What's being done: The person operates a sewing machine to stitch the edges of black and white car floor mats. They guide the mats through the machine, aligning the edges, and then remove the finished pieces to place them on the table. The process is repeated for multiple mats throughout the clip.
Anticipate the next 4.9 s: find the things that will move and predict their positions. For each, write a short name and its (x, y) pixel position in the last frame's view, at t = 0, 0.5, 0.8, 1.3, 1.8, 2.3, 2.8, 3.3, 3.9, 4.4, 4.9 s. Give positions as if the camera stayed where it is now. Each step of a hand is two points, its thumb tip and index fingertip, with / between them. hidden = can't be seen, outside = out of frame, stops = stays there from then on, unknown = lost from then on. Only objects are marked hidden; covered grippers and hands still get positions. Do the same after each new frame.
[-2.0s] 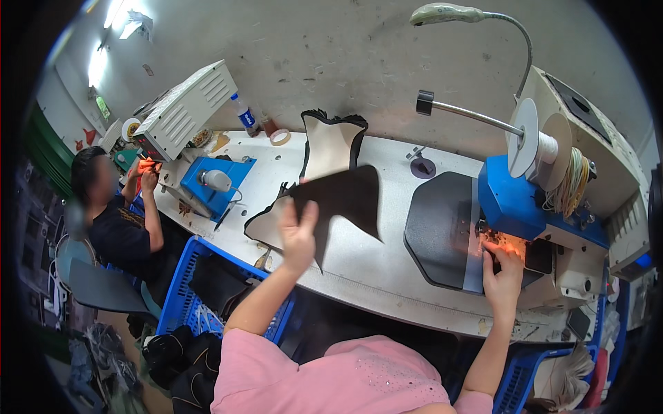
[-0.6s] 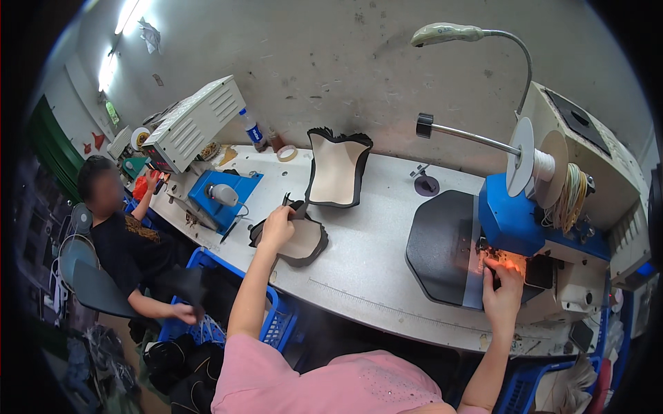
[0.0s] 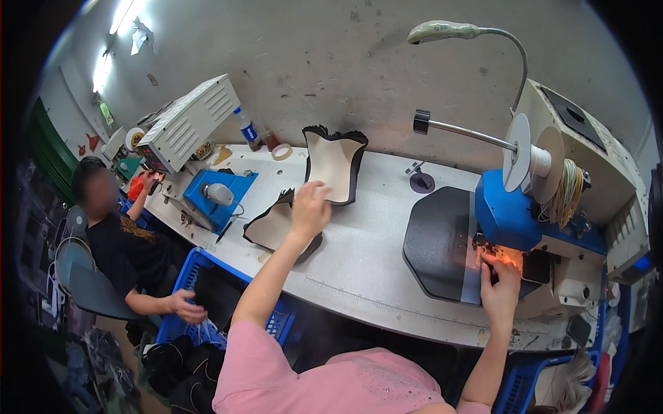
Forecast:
black and cream mat piece: (331, 165) (334, 157) (422, 246) (446, 297) (448, 300) (445, 296) (439, 284) (440, 259) (442, 224) (444, 205) (442, 195)
left hand: (322, 203)/(324, 188) (317, 162)/(321, 166) (420, 287)/(426, 284) (451, 294)/(460, 265) (460, 292)/(466, 265) (461, 285)/(462, 263) (468, 288)/(463, 259) (464, 286)/(466, 255) (458, 273)/(472, 258) (455, 262)/(467, 256) (450, 250)/(472, 249)
right hand: (486, 266)/(487, 255) (485, 267)/(486, 257) (464, 269)/(462, 258) (472, 286)/(479, 272) (478, 270)/(482, 253) (479, 268)/(481, 255) (483, 276)/(486, 264) (480, 275)/(484, 264) (479, 274)/(484, 265) (487, 272)/(487, 266) (491, 276)/(490, 269)

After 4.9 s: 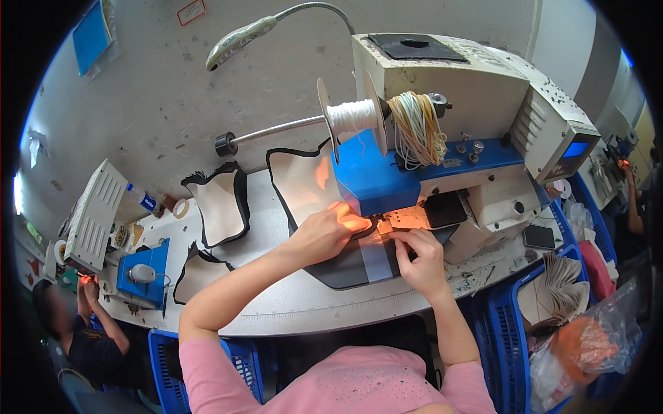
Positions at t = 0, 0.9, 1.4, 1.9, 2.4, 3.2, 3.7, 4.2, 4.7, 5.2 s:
black and cream mat piece: (313, 188) (291, 228) (314, 254) (307, 234) (299, 225) (343, 258) (331, 222) (310, 197) (257, 223) (235, 247)
left hand: (347, 235)/(368, 224) (354, 241)/(355, 233) (364, 252)/(365, 233) (357, 247)/(365, 234) (346, 236)/(366, 223) (361, 246)/(349, 235) (351, 216)/(346, 200) (315, 171)/(309, 160) (250, 213)/(253, 196) (220, 247)/(205, 222)
right hand: (400, 241)/(395, 235) (399, 243)/(394, 236) (389, 252)/(386, 244) (387, 249)/(383, 242) (392, 248)/(386, 242) (391, 251)/(387, 244) (378, 251)/(374, 241) (380, 242)/(377, 234) (389, 238)/(386, 234) (393, 235)/(387, 228)

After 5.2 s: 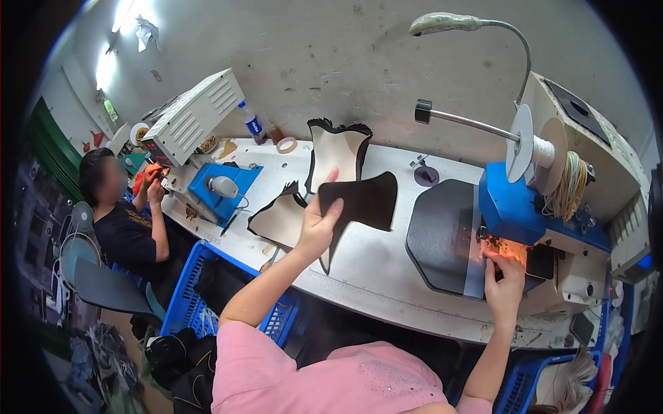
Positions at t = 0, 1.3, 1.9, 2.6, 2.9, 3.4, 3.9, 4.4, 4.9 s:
black and cream mat piece: (349, 205) (295, 220) stops
black and cream mat piece: (336, 154) (332, 157) (429, 263) (459, 297) (456, 293) (458, 288) (454, 275) (452, 249) (451, 223)
left hand: (338, 199)/(332, 168) (345, 179)/(343, 180) (443, 296)/(448, 291) (460, 286)/(468, 263) (462, 280)/(466, 261) (464, 273)/(468, 256) (469, 277)/(468, 256) (467, 282)/(474, 252) (465, 275)/(476, 252)
right hand: (491, 263)/(489, 254) (488, 262)/(487, 255) (453, 272)/(456, 258) (479, 272)/(485, 255) (483, 264)/(487, 246) (483, 258)/(487, 246) (486, 272)/(489, 259) stops

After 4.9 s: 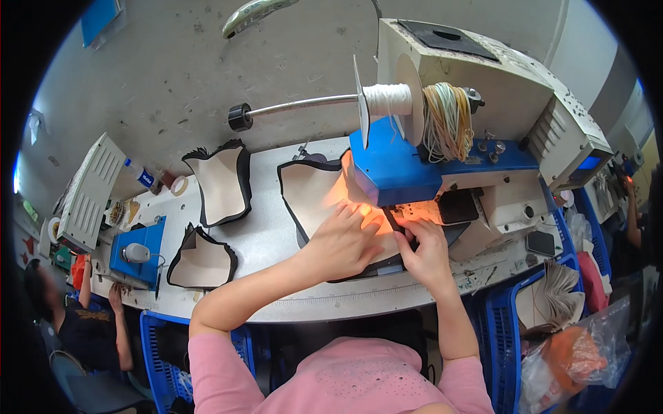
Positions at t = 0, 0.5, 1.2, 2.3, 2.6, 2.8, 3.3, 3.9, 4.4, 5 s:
black and cream mat piece: (333, 210) (329, 199) (325, 185) (295, 208) (317, 241) (324, 243) (319, 216) (325, 242) (354, 248) (333, 201)
left hand: (378, 250)/(381, 223) (376, 245)/(385, 231) (367, 232)/(379, 220) (358, 226)/(369, 210) (368, 239)/(371, 220) (368, 246)/(375, 226) (358, 232)/(377, 221) (357, 232)/(370, 213) (370, 240)/(360, 222) (354, 189)/(356, 167)
right hand: (398, 234)/(400, 226) (398, 234)/(401, 227) (414, 240)/(410, 232) (413, 241)/(408, 234) (404, 245)/(401, 239) (400, 246)/(397, 240) (400, 246)/(397, 239) (403, 246)/(397, 239) (399, 248)/(395, 242) (387, 234)/(383, 221)

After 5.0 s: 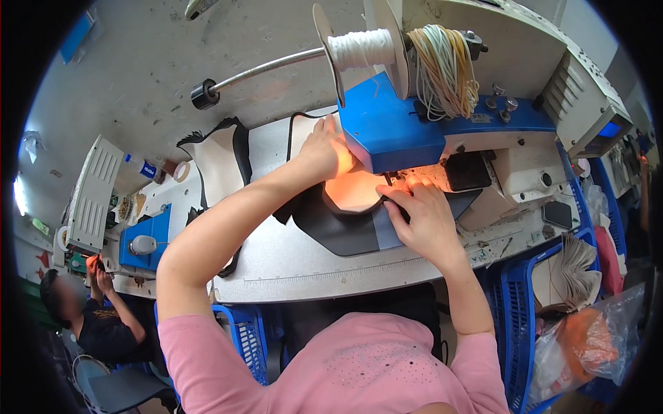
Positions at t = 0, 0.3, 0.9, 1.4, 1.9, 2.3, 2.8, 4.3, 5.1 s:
black and cream mat piece: (331, 171) (317, 154) (230, 196) (210, 218) (265, 260) (165, 245) (207, 245) (213, 244) (201, 246)
left hand: (355, 156)/(356, 133) (330, 128)/(325, 114) (229, 182)/(245, 175) (220, 213)/(223, 203) (267, 255)/(271, 239) (184, 250)/(177, 237) (236, 263)/(237, 246) (207, 232)/(201, 228) (217, 207)/(206, 192)
right hand: (390, 204)/(385, 189) (397, 205)/(394, 190) (406, 200)/(402, 189) (405, 202)/(400, 190) (318, 231)/(316, 223) (364, 220)/(354, 206) (378, 221)/(369, 216) (375, 223)/(365, 218) (373, 225)/(364, 219)

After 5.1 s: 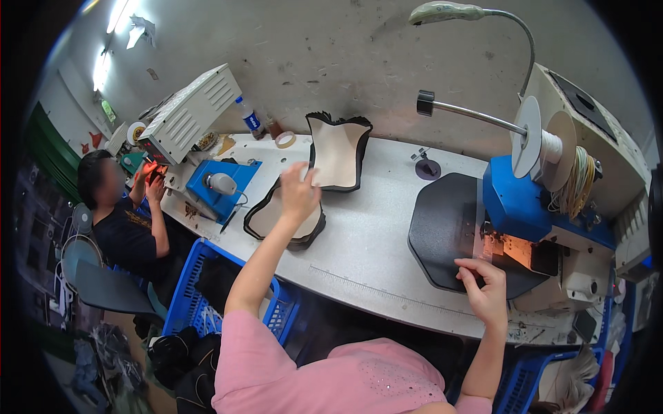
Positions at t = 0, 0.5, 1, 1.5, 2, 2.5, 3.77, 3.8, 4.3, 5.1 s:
black and cream mat piece: (337, 153) (332, 148) (431, 253) (463, 293) (461, 284) (463, 257) (459, 187) (457, 188) (446, 236) (459, 211)
left hand: (315, 188)/(313, 170) (327, 151)/(330, 154) (441, 280)/(450, 267) (461, 295)/(467, 265) (468, 277)/(474, 248) (476, 269)/(467, 241) (458, 233)/(474, 232) (456, 234)/(471, 230) (461, 256)/(468, 243) (456, 238)/(482, 243)
right hand: (462, 270)/(457, 262) (461, 269)/(456, 262) (458, 274)/(460, 259) (482, 270)/(490, 250) (484, 255)/(487, 243) (489, 258)/(491, 252) (498, 266)/(499, 259) (498, 266)/(499, 259) (488, 270)/(488, 265) (490, 273)/(488, 267)

